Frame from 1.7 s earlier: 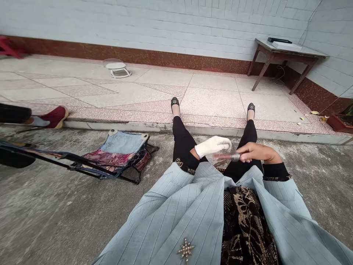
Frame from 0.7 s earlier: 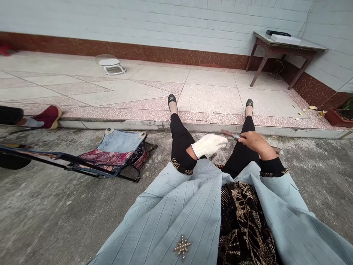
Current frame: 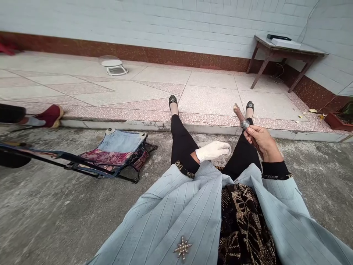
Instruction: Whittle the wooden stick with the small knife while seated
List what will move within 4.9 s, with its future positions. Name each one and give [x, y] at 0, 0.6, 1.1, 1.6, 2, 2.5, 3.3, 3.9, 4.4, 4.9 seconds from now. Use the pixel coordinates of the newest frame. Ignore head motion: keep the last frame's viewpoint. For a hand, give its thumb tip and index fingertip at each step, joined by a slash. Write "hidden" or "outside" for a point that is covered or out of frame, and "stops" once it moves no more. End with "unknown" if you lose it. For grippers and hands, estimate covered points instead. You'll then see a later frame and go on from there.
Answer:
wooden stick wrapped with metal wire: [246, 126] [233, 160] [240, 133] [240, 149] [239, 135] [239, 140] [235, 149] [242, 146] [238, 142] [237, 142]
left hand: [229, 151]/[229, 155] [226, 145]/[226, 148] [231, 153]/[230, 156] [227, 148]/[228, 151] [229, 150]/[228, 154] [226, 151]/[225, 150] [228, 149]/[229, 147] [228, 152]/[227, 152] [229, 147]/[226, 152] [223, 147]/[222, 147]
right hand: [245, 129]/[246, 134] [238, 160]/[235, 162] [239, 135]/[239, 139] [241, 152]/[238, 154] [241, 138]/[241, 143] [239, 143]/[242, 147] [238, 153]/[236, 156] [238, 147]/[241, 150] [240, 145]/[241, 150] [236, 143]/[236, 145]

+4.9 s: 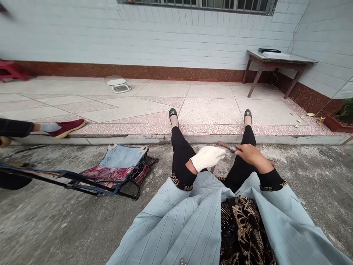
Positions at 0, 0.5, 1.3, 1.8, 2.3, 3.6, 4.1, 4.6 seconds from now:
wooden stick wrapped with metal wire: [237, 150] [234, 143] [233, 147] [235, 165] [235, 151] [237, 153] [238, 160] [238, 154]
left hand: [223, 156]/[222, 157] [225, 158]/[223, 163] [225, 158]/[225, 163] [227, 159]/[225, 161] [229, 158]/[227, 164] [227, 159]/[226, 161] [229, 151]/[230, 153] [231, 139]/[234, 144]
right hand: [236, 152]/[237, 154] [235, 145]/[237, 151] [233, 151]/[237, 156] [238, 167]/[242, 169] [238, 156]/[241, 160] [238, 155]/[241, 159] [243, 164]/[243, 168] [237, 158]/[246, 161]

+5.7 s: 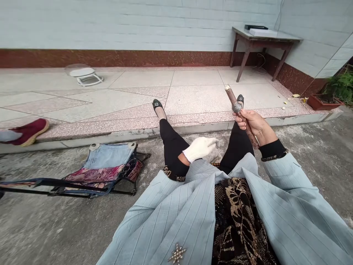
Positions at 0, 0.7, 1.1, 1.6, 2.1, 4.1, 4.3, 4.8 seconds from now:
wooden stick wrapped with metal wire: [238, 110] [238, 100] [231, 134] [229, 100] [222, 111] [205, 105] [205, 103] [209, 116]
left hand: [215, 144]/[217, 144] [219, 127]/[221, 132] [217, 117]/[218, 121] [218, 128]/[219, 132] [210, 119]/[211, 123] unknown
right hand: [239, 108]/[235, 117] [240, 104]/[243, 112] [236, 136]/[237, 137] [228, 104]/[230, 108] [224, 116]/[226, 121] [206, 107]/[207, 112] [205, 102]/[207, 108] [208, 117]/[209, 119]

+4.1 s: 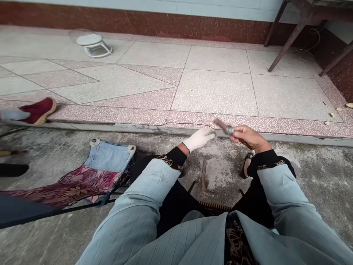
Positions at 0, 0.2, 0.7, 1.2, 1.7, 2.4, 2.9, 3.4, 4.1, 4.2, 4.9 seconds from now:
wooden stick wrapped with metal wire: [230, 130] [229, 122] [229, 134] [231, 120] [231, 131] [230, 124] [225, 159] [230, 125] [225, 153] [227, 137] [232, 134]
right hand: [231, 136]/[230, 139] [229, 124]/[231, 128] [228, 136]/[229, 138] [231, 124]/[232, 128] [230, 133]/[232, 134] [231, 128]/[234, 131] [230, 159]/[231, 161] [228, 127]/[231, 132] [228, 155]/[229, 157] [228, 143]/[230, 146] [231, 137]/[236, 140]

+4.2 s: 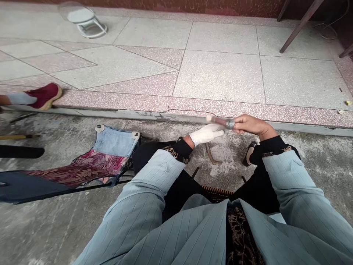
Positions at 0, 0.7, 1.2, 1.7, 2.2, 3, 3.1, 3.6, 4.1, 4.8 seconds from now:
wooden stick wrapped with metal wire: [231, 124] [236, 121] [241, 106] [235, 121] [234, 114] [232, 123] [239, 109] [234, 115] [233, 135] [235, 118]
left hand: [225, 133]/[223, 137] [222, 132]/[220, 134] [223, 128]/[222, 133] [223, 135]/[221, 138] [223, 128]/[222, 133] [222, 129]/[221, 134] [223, 129]/[222, 135] [226, 140]/[224, 144] [224, 138]/[221, 142] [225, 135]/[221, 139]
right hand: [232, 130]/[234, 134] [235, 125]/[240, 128] [241, 107]/[239, 112] [234, 124]/[238, 127] [235, 119]/[236, 123] [234, 129]/[234, 132] [239, 113]/[237, 117] [232, 117]/[236, 122] [233, 138]/[237, 140] [233, 122]/[238, 126]

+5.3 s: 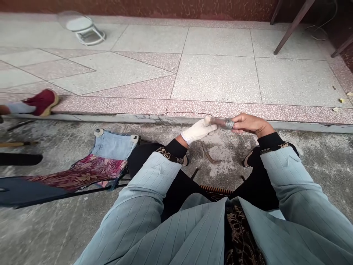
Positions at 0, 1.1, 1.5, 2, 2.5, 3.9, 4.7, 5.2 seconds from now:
wooden stick wrapped with metal wire: [230, 124] [234, 113] [231, 129] [234, 109] [231, 127] [231, 116] [228, 138] [229, 123]
left hand: [219, 128]/[218, 132] [222, 134]/[221, 138] [220, 136]/[219, 138] [222, 133]/[222, 138] [219, 137]/[217, 139] [220, 129]/[220, 135] [218, 134]/[218, 137] [222, 141]/[220, 144]
right hand: [232, 128]/[232, 132] [236, 116]/[235, 121] [230, 132]/[236, 134] [235, 113]/[236, 116] [229, 131]/[235, 133] [234, 119]/[235, 123] [232, 142]/[233, 144] [226, 126]/[231, 129]

